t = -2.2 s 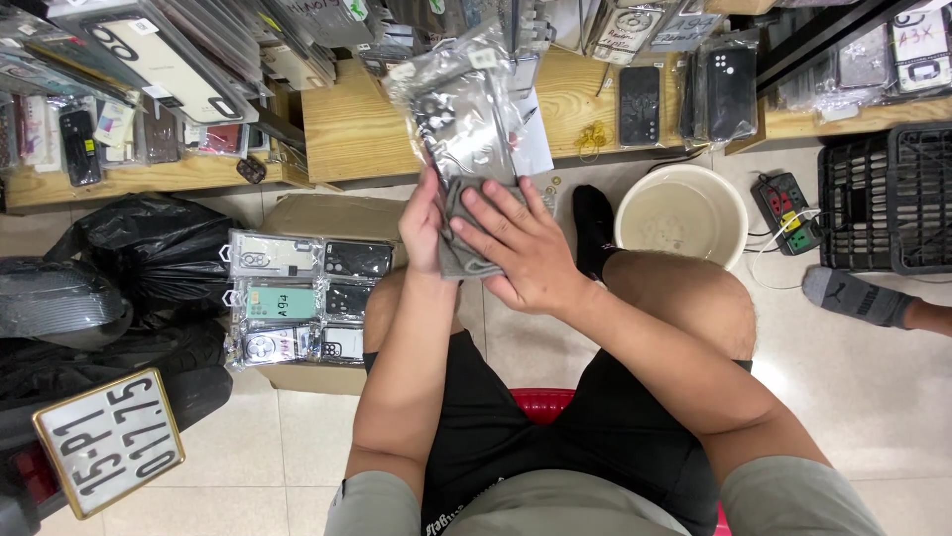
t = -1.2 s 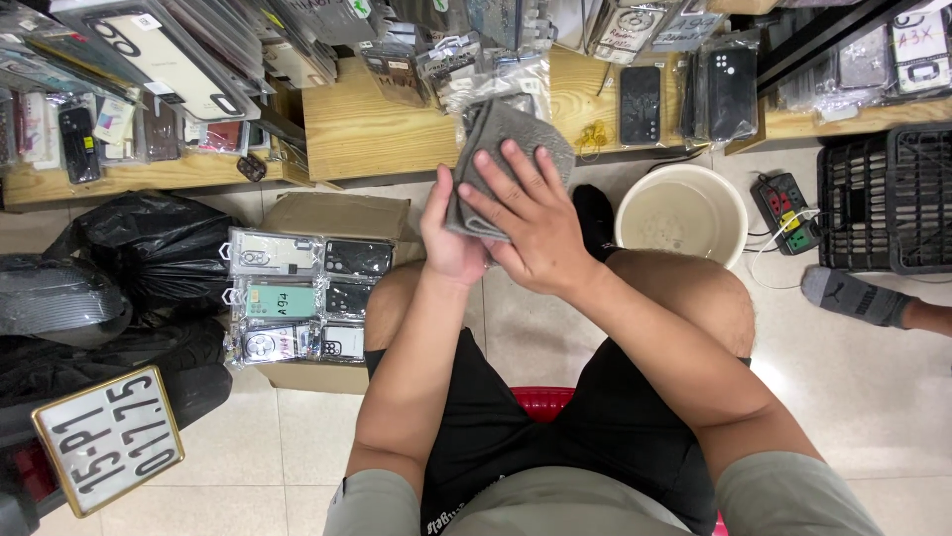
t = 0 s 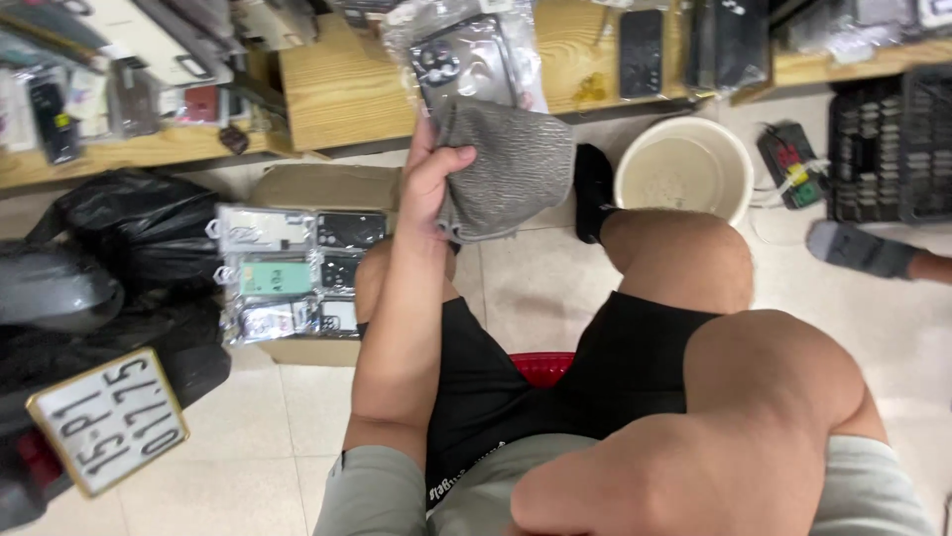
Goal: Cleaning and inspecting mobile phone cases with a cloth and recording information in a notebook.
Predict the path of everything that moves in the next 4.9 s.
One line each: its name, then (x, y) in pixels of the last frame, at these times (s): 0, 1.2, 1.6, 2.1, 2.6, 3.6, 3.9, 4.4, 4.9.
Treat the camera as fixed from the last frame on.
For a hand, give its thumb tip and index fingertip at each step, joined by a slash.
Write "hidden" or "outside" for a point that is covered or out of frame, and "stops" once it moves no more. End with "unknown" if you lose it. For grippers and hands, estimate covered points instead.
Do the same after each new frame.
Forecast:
bunch of plastic-wrapped phone cases: (470, 92) (459, 87) (422, 95) (510, 178) (453, 99) (495, 121) (533, 170) (442, 95) (491, 137)
gray cleaning cloth: (503, 167) (496, 161) (528, 182) (519, 94) (485, 182) (507, 134) (533, 81) (478, 199) (516, 122)
left hand: (471, 153)/(455, 91) (435, 124)/(460, 94) (394, 95)/(392, 63) (476, 149)/(509, 126) (406, 124)/(467, 100) (478, 138)/(487, 98) (534, 166)/(547, 116) (412, 118)/(453, 89) (481, 137)/(501, 105)
right hand: (630, 417)/(649, 400) (473, 227)/(452, 179) (556, 176)/(528, 147) (505, 163)/(481, 97) (485, 252)/(447, 204) (504, 192)/(483, 131) (554, 115)/(542, 40) (486, 264)/(445, 205) (523, 178)/(486, 101)

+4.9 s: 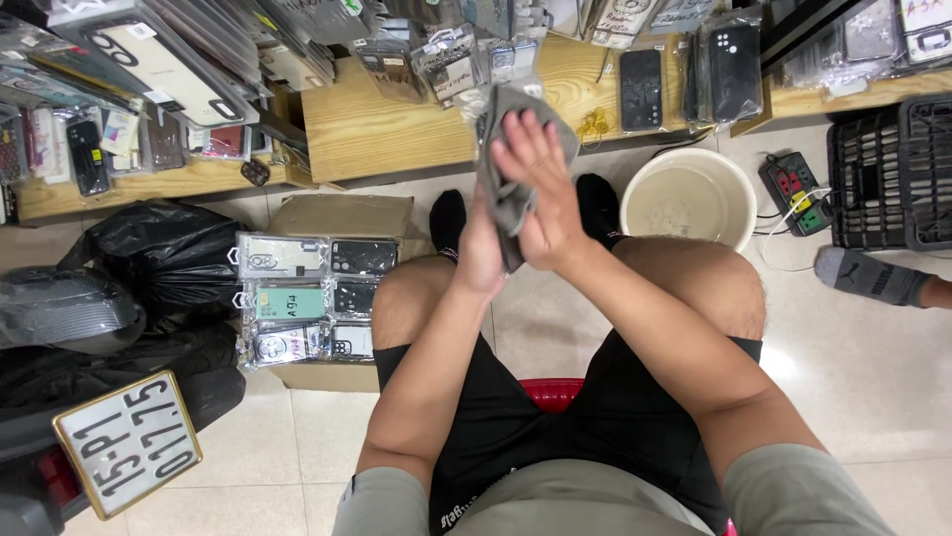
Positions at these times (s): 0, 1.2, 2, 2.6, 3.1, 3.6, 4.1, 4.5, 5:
bunch of plastic-wrapped phone cases: (498, 176) (472, 155) (439, 174) (458, 166) (437, 158) (447, 170) (490, 202) (495, 201) (445, 169)
gray cleaning cloth: (521, 164) (489, 210) (550, 208) (482, 176) (486, 215) (574, 190) (514, 148) (535, 154) (503, 228)
left hand: (488, 175)/(507, 146) (436, 164)/(445, 126) (408, 139)/(393, 117) (432, 164)/(461, 136) (388, 146)/(431, 126) (445, 172)/(425, 128) (502, 223)/(502, 156) (480, 190)/(517, 158) (380, 173)/(443, 130)
right hand: (527, 215)/(493, 144) (493, 260)/(461, 229) (572, 185)/(554, 181) (490, 229)/(461, 192) (491, 270)/(457, 249) (582, 191)/(577, 183) (507, 213)/(510, 144) (508, 220)/(508, 154) (502, 303)/(458, 261)

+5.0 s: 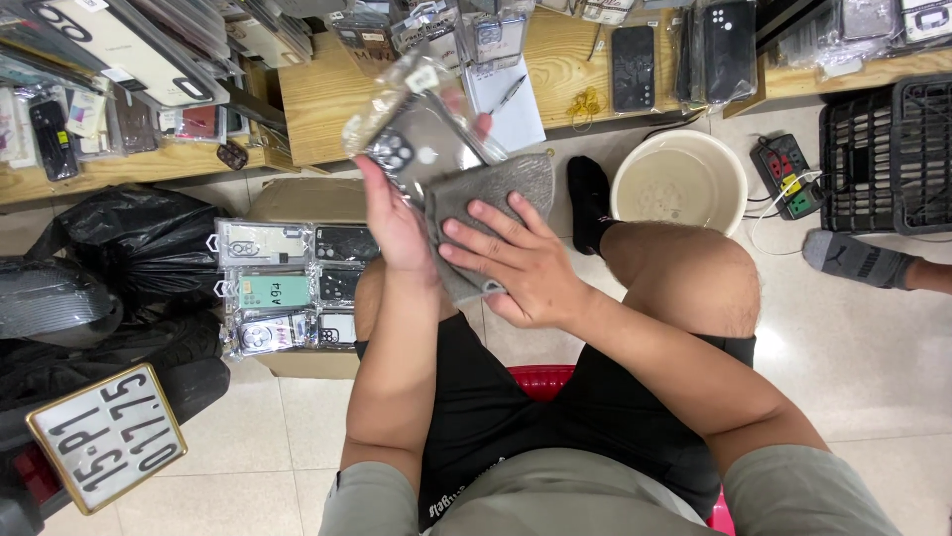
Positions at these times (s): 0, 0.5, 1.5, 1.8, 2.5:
bunch of plastic-wrapped phone cases: (427, 155) (438, 161) (442, 166) (473, 162) (433, 161)
gray cleaning cloth: (488, 217) (575, 168) (526, 209) (572, 142) (517, 195)
left hand: (357, 160)/(423, 113) (401, 167)/(409, 127) (399, 172)/(410, 121) (462, 178)/(464, 160) (395, 172)/(395, 130)
right hand: (487, 295)/(442, 252) (587, 195)/(575, 190) (528, 189)/(517, 202) (570, 159)/(546, 157) (517, 184)/(518, 206)

